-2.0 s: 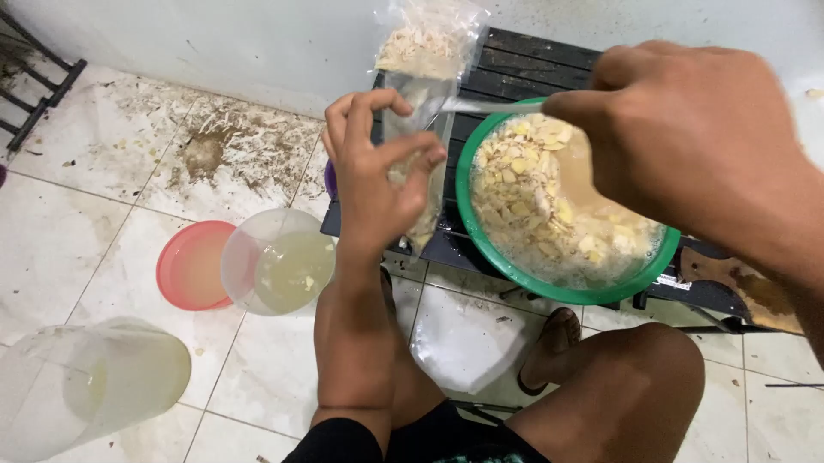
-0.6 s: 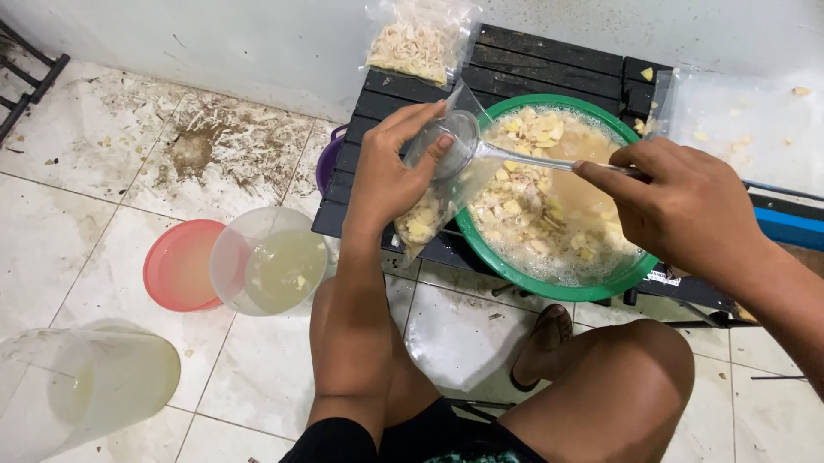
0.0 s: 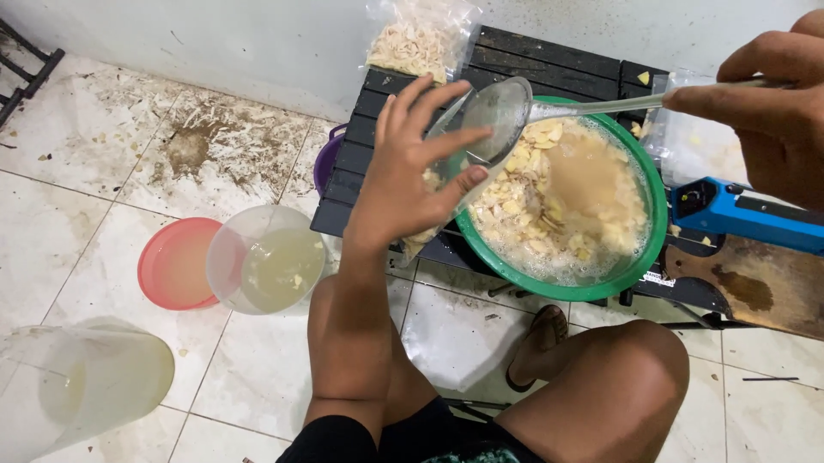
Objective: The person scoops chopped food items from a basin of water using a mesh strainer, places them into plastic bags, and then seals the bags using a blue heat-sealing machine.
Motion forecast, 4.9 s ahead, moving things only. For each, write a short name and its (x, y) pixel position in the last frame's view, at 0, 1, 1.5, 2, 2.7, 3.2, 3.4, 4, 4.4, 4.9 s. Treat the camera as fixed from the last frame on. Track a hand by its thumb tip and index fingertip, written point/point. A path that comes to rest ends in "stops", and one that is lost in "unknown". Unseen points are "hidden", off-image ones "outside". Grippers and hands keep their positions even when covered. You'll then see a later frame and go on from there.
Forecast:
metal mesh strainer: (534, 112) (500, 133) (493, 102) (473, 147) (459, 166) (460, 157) (457, 160) (607, 106) (619, 192) (599, 202)
clear plastic bag of yellow food slices: (442, 180) (435, 179) (425, 184) (426, 185) (431, 182) (431, 179) (428, 180) (432, 171) (451, 169) (450, 164)
left hand: (488, 170)/(492, 133) (439, 165)/(445, 165) (423, 165)/(430, 170) (426, 171)/(433, 173) (429, 171)/(435, 175) (427, 169)/(431, 174) (422, 166)/(426, 172) (418, 157)/(420, 165) (445, 180)/(436, 169) (468, 217)/(421, 213)
right hand: (705, 103)/(669, 98) (639, 114)/(596, 104) (641, 45)/(607, 54) (603, 114)/(542, 117) (571, 122)/(537, 123) (593, 108)/(533, 99) (564, 109)/(510, 116) (767, 183)/(735, 153) (685, 263)/(677, 248) (661, 272)/(647, 252)

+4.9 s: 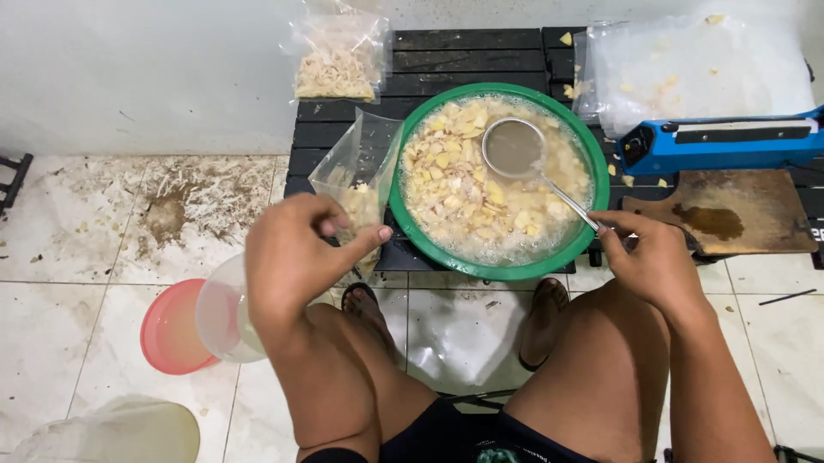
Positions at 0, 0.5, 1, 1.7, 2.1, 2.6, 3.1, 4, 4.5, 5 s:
clear plastic bag of yellow food slices: (357, 186) (335, 184) (410, 217) (674, 169) (638, 134) (635, 114) (623, 107) (562, 86) (560, 79) (578, 75)
left hand: (387, 232)/(342, 239) (306, 181)/(313, 186) (300, 201)/(333, 201) (585, 217)/(562, 157) (569, 167)/(568, 155) (587, 130)/(605, 115) (588, 125)/(630, 104) (560, 117)/(567, 98) (548, 126)/(563, 105) (514, 125)/(515, 119)
right hand: (604, 232)/(589, 215) (610, 231)/(621, 213) (460, 358)/(450, 305) (724, 211)/(676, 173) (713, 142)/(726, 119) (686, 75)/(709, 64) (632, 59)/(694, 16) (560, 36)/(598, 29) (566, 24)/(587, 30) (590, 23)/(614, 9)

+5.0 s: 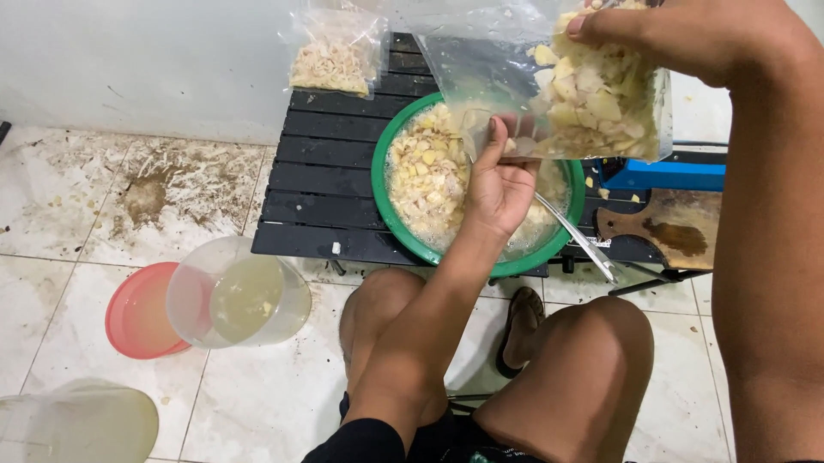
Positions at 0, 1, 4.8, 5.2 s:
clear plastic bag of yellow food slices: (560, 80) (572, 69) (568, 64) (562, 101)
left hand: (499, 124)/(500, 118) (504, 127)/(506, 123) (497, 122)/(486, 109) (470, 96)/(466, 83)

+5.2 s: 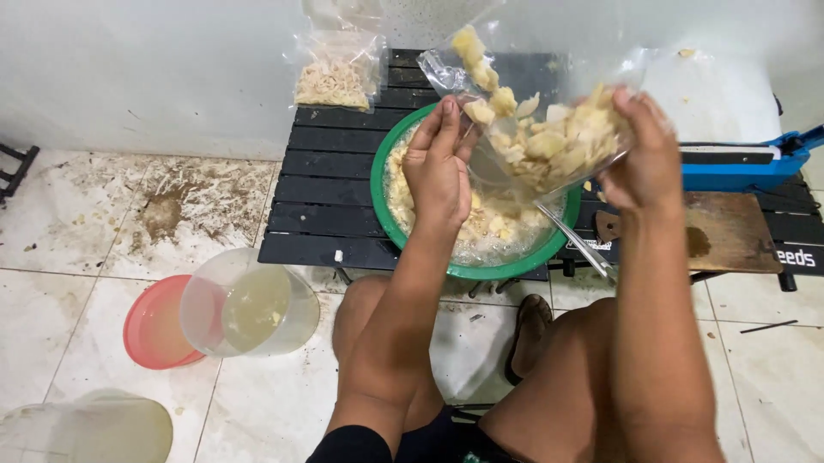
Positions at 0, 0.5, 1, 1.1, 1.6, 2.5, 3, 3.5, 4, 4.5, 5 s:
clear plastic bag of yellow food slices: (541, 113) (544, 125) (533, 130) (539, 137) (538, 132) (537, 147) (516, 159) (531, 154) (545, 140) (559, 137) (534, 124)
left hand: (453, 111)/(450, 99) (524, 58)/(522, 55) (497, 78)/(496, 81) (492, 76)/(490, 79) (496, 93)/(497, 98) (455, 116)/(465, 118) (441, 118)/(450, 120) (466, 112)/(467, 109) (472, 107)/(481, 98) (533, 128)/(542, 127) (478, 107)/(485, 97)
right hand: (612, 93)/(608, 102) (590, 143)/(587, 145) (595, 151)/(597, 148) (601, 145)/(605, 146) (598, 152)/(603, 154) (650, 137)/(642, 142) (555, 199)/(560, 196) (539, 215)/(519, 182) (615, 159)/(584, 158) (610, 162)/(590, 160) (598, 163)/(592, 128)

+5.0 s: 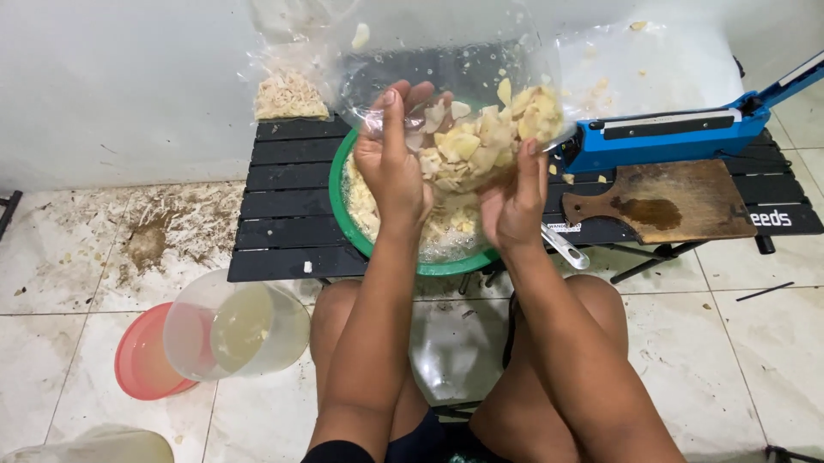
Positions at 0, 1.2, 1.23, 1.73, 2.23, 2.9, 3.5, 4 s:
clear plastic bag of yellow food slices: (461, 109) (491, 81) (492, 80) (498, 76) (493, 76) (483, 75) (502, 74) (530, 96)
left hand: (397, 98)/(407, 88) (462, 115)/(484, 101) (463, 115)/(485, 101) (472, 119)/(475, 109) (474, 118)/(480, 107) (463, 117)/(493, 97) (447, 114)/(454, 109) (450, 121)/(446, 114)
right hand: (528, 142)/(527, 107) (500, 32)/(528, 8) (500, 32)/(529, 9) (510, 10)/(540, 22) (501, 5)/(527, 13) (476, 7)/(503, 19) outside (605, 39)/(626, 19)

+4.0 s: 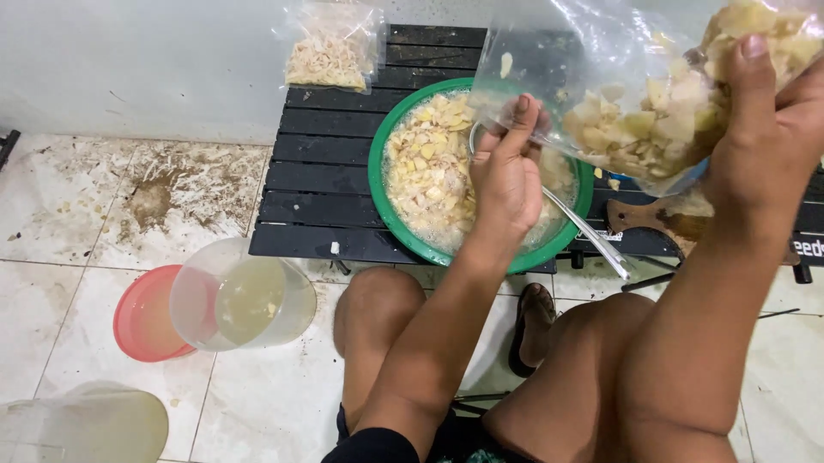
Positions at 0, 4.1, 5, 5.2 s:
clear plastic bag of yellow food slices: (631, 96) (585, 80) (570, 123) (578, 128)
left hand: (529, 114)/(521, 105) (535, 139)/(567, 124) (504, 127)/(518, 151) (524, 134)/(543, 151)
right hand: (748, 43)/(769, 23) outside (684, 128)/(685, 120) (676, 174)/(684, 164)

